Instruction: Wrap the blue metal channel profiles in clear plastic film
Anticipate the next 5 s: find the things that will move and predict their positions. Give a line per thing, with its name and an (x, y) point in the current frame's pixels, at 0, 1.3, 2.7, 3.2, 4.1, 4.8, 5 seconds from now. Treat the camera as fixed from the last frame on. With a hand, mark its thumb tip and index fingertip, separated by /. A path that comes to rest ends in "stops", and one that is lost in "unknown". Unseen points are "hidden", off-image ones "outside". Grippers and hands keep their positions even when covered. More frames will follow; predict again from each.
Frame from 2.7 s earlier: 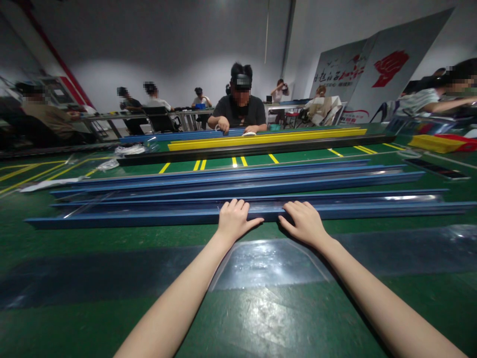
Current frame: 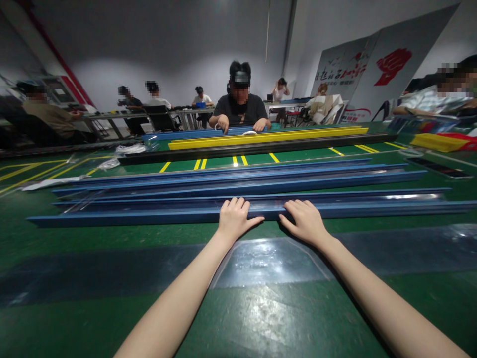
long blue metal channel profile: (264, 209) (264, 209) (264, 209) (264, 209) (261, 209) (273, 210) (285, 209)
left hand: (263, 218)/(247, 210) (264, 218)/(247, 209) (265, 218)/(247, 208) (264, 218)/(248, 209) (250, 213)/(250, 213) (256, 216)/(259, 209) (256, 215)/(258, 207)
right hand: (281, 214)/(285, 215) (281, 215)/(285, 214) (281, 215)/(285, 215) (281, 215)/(285, 214) (269, 210)/(268, 212) (278, 208)/(280, 212) (286, 206)/(289, 212)

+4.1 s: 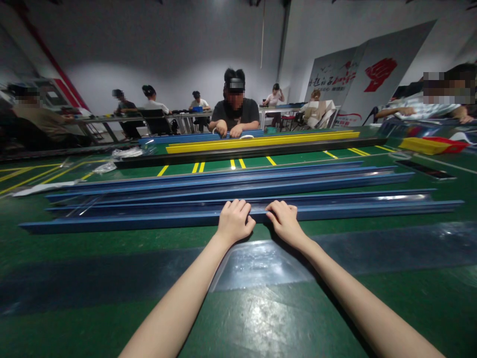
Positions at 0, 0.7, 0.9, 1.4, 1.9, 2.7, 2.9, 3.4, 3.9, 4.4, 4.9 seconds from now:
long blue metal channel profile: (259, 212) (272, 213) (283, 211) (299, 210) (297, 211) (315, 210) stops
left hand: (249, 216)/(249, 215) (255, 218)/(257, 212) (255, 217)/(256, 210) (257, 217)/(251, 209) (259, 217)/(252, 211) stops
right hand: (268, 213)/(266, 214) (276, 211)/(278, 214) (284, 209)/(286, 214) (298, 209)/(303, 213) (278, 217)/(282, 215) (290, 211)/(294, 214) (294, 212)/(297, 214) (282, 214)/(278, 212) (275, 219)/(273, 212) stops

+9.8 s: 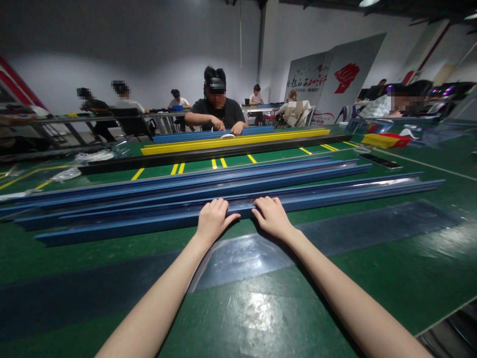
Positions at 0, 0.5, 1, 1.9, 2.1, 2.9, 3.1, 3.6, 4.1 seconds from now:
long blue metal channel profile: (293, 202) (294, 202) (307, 199) (326, 197) (325, 195) (334, 195) (333, 195) (330, 195) (328, 195)
right hand: (253, 210)/(254, 211) (251, 210)/(249, 211) (265, 206)/(264, 209) (264, 208)/(267, 207) (256, 209)/(259, 208) (267, 205)/(271, 208) (266, 206)/(270, 207) (266, 207)/(269, 208) (263, 205)/(264, 205)

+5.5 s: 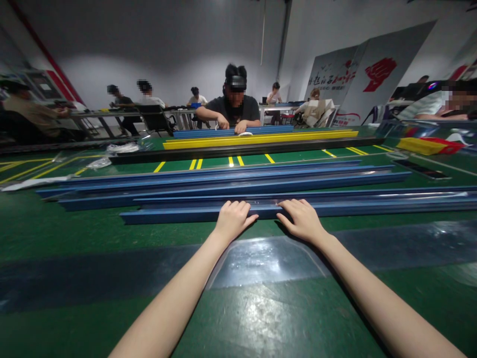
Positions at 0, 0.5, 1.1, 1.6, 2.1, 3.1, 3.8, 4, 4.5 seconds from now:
long blue metal channel profile: (361, 204) (361, 204) (361, 204) (364, 205) (364, 205) (370, 207) (384, 205) (386, 206) (392, 207)
left hand: (257, 216)/(247, 213) (257, 216)/(248, 210) (257, 216)/(246, 210) (258, 216)/(246, 210) (255, 211)/(247, 212) (256, 216)/(254, 213) (250, 210)/(242, 214) (248, 207)/(240, 213) (235, 195)/(235, 209)
right hand: (278, 215)/(278, 208) (279, 214)/(278, 208) (278, 213)/(279, 210) (277, 213)/(279, 210) (266, 213)/(268, 212) (277, 212)/(280, 214) (285, 212)/(286, 213) stops

